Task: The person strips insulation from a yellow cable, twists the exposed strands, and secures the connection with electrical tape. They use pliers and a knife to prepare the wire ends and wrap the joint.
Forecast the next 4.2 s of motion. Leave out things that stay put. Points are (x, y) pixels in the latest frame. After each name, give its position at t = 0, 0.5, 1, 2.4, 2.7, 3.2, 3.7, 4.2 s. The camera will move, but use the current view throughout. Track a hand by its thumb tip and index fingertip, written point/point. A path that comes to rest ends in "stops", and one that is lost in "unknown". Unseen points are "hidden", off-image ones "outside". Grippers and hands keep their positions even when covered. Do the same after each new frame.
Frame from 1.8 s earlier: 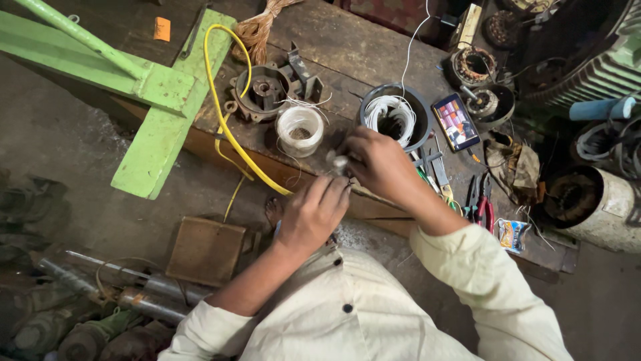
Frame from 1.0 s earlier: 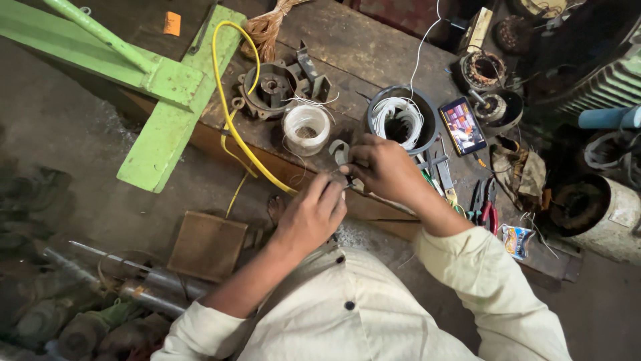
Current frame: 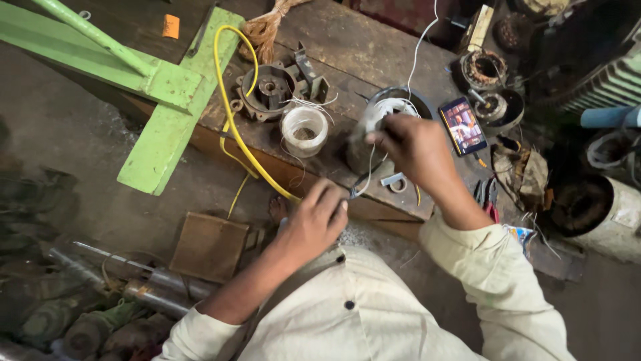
grey strip of tape: (369, 128) (346, 186) (351, 160) hidden (352, 185) (357, 186) (352, 189) hidden
white motor lead wires: (371, 168) hidden hidden (374, 156) (374, 154) (374, 151) (375, 159) (371, 155)
left hand: (344, 207)/(344, 194) (340, 203)/(339, 190) (348, 202)/(348, 187) (348, 194)/(356, 189) (344, 198)/(341, 187) (351, 192)/(352, 190) (343, 192)/(343, 189) (341, 192)/(343, 191)
right hand: (373, 146)/(380, 140) (354, 188)/(356, 179) (361, 178)/(355, 159) (362, 201)/(358, 181) (360, 177)/(366, 170) (371, 186)/(365, 164) (375, 186)/(369, 176) (353, 213)/(352, 189)

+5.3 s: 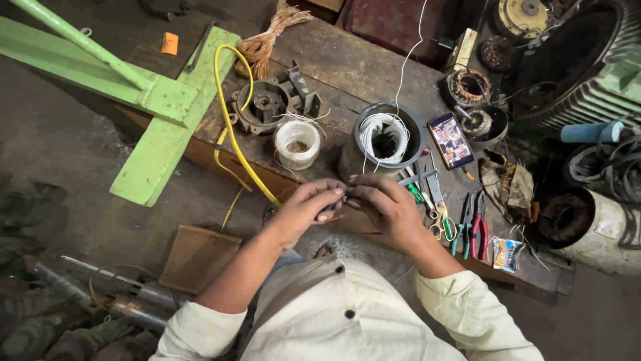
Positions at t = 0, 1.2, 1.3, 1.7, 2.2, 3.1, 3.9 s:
yellow cable: (233, 142) (235, 145) (233, 143) (230, 140) (228, 135) (236, 127) (227, 129)
black electrical tape roll: hidden hidden hidden (392, 197) (388, 201) (355, 224) (341, 205)
white motor lead wires: (366, 164) (371, 178) (370, 177) (363, 172) (351, 177) (371, 174) (363, 172)
left hand: (338, 194)/(345, 195) (346, 195)/(350, 196) (348, 195)/(348, 193) (349, 189)/(341, 193) (310, 227)/(311, 210) (333, 228)/(335, 210) (319, 207)/(317, 185)
right hand: (354, 202)/(352, 188) (356, 206)/(350, 202) (356, 202)/(352, 204) (356, 225)/(359, 233) (386, 211)/(390, 194) (362, 239)/(361, 235) (340, 217)/(350, 216)

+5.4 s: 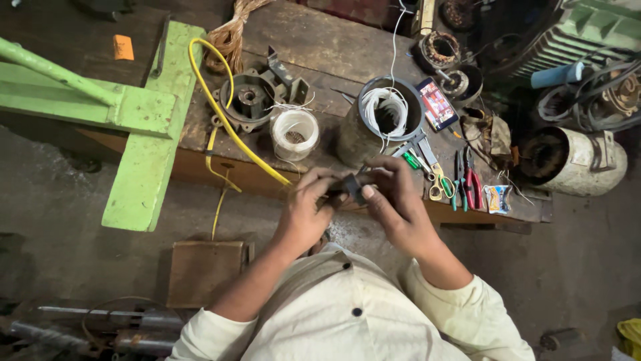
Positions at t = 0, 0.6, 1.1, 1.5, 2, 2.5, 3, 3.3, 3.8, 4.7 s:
yellow cable: (230, 132) (225, 131) (225, 136) (222, 132) (221, 130) (218, 121) (224, 122) (223, 121) (221, 123) (220, 130)
black electrical tape roll: (354, 189) (338, 169) (341, 168) (343, 171) (340, 185) (325, 163) (350, 170) (364, 189) (335, 166) (337, 169)
left hand: (337, 199)/(341, 181) (340, 191)/(335, 183) (340, 182)/(336, 188) (339, 183)/(337, 184) (325, 198)/(336, 177) (342, 174)/(334, 181) (346, 183)/(342, 183) (341, 188)/(342, 176) (343, 173)/(342, 186) (345, 178)/(341, 188)
right hand: (370, 194)/(375, 169) (359, 193)/(373, 180) (357, 208)/(363, 195) (355, 189)/(357, 177) (359, 192)/(348, 181) (372, 190)/(382, 183) (362, 188)/(372, 180) (375, 191)/(384, 179) (364, 184)/(376, 179) (372, 191)/(383, 188)

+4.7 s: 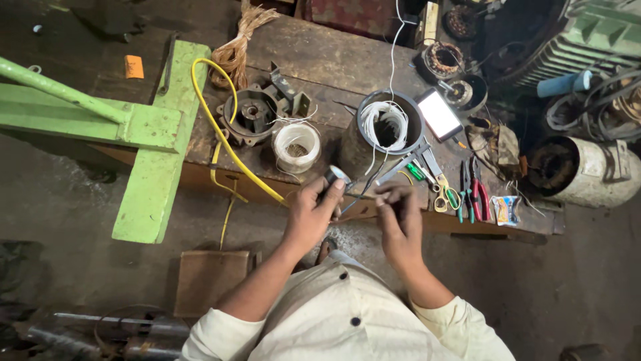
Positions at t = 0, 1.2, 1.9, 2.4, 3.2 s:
black electrical tape roll: (338, 178) (344, 185) (339, 180) (348, 175) (326, 167)
white motor lead wires: (374, 162) (372, 161) (361, 160) (368, 147) (354, 153)
left hand: (344, 186)/(342, 197) (335, 192)/(330, 194) (336, 182)/(333, 192) (344, 191)/(337, 195) (336, 181)/(330, 187)
right hand: (373, 200)/(383, 197) (361, 199)/(366, 189) (359, 192)/(367, 184) (374, 175)/(374, 165) (365, 172)/(371, 167)

